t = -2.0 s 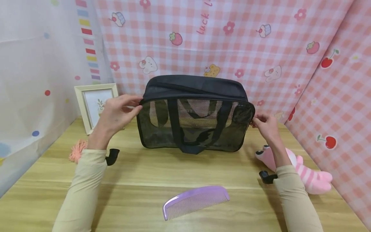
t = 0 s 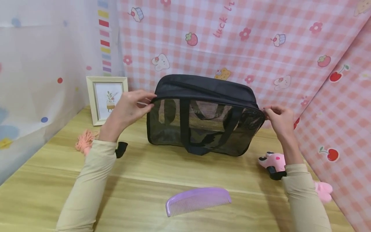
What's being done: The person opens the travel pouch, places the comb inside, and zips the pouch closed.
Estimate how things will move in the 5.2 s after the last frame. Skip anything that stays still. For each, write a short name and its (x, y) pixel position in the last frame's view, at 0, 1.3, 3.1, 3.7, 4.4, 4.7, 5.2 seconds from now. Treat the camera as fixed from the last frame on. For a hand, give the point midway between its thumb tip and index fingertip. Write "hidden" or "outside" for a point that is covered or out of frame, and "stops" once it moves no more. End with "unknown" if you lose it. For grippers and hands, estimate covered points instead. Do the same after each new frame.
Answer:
right hand: (259, 108) (257, 100) (251, 96) (249, 95) (244, 90) (243, 89) (240, 87)

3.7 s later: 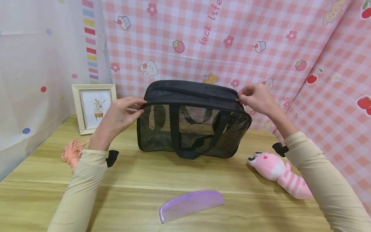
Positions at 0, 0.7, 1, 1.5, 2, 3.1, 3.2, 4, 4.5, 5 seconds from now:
right hand: (235, 98) (230, 93) (229, 92) (226, 91) (224, 89) (215, 87) (214, 87) (205, 86) (200, 84) (197, 83)

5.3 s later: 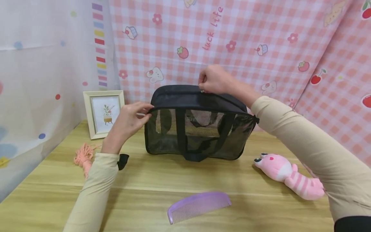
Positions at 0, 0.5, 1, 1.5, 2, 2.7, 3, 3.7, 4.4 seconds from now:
right hand: (198, 87) (195, 87) (190, 87) (189, 86) (182, 86) (177, 86) (176, 85) (168, 86) (166, 88)

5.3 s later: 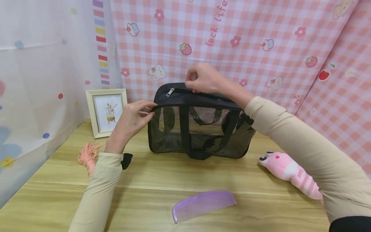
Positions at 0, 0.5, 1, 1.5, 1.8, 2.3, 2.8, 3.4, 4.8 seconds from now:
purple plastic comb: (203, 204) (203, 204) (203, 204) (203, 204) (203, 204) (203, 204) (203, 203) (204, 203) (206, 185)
right hand: (185, 86) (192, 94) (189, 129) (195, 168) (199, 177) (209, 184) (215, 191) (217, 193) (218, 173)

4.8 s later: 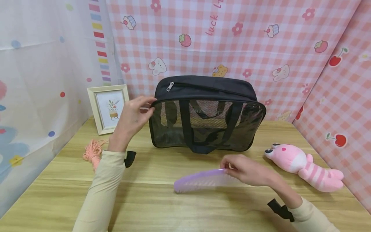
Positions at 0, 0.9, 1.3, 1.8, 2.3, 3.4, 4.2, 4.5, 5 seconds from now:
purple plastic comb: (209, 180) (211, 139) (215, 112) (225, 96) (234, 83) (232, 88) (223, 93) (219, 94) (215, 97)
right hand: (220, 168) (233, 138) (243, 115) (253, 99) (262, 85) (253, 83) (242, 81) (237, 82) (232, 85)

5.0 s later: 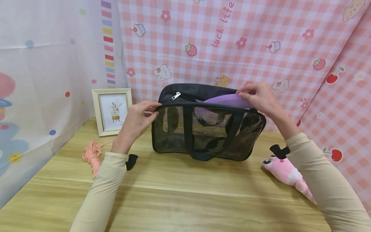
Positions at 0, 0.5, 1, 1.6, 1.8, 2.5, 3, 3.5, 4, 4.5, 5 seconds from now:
purple plastic comb: (223, 105) (222, 108) (223, 117) (208, 144) stops
right hand: (235, 95) (233, 97) (234, 99) (237, 96) (237, 95) (227, 87) (204, 80) (183, 80) (174, 91) (173, 95) (173, 96)

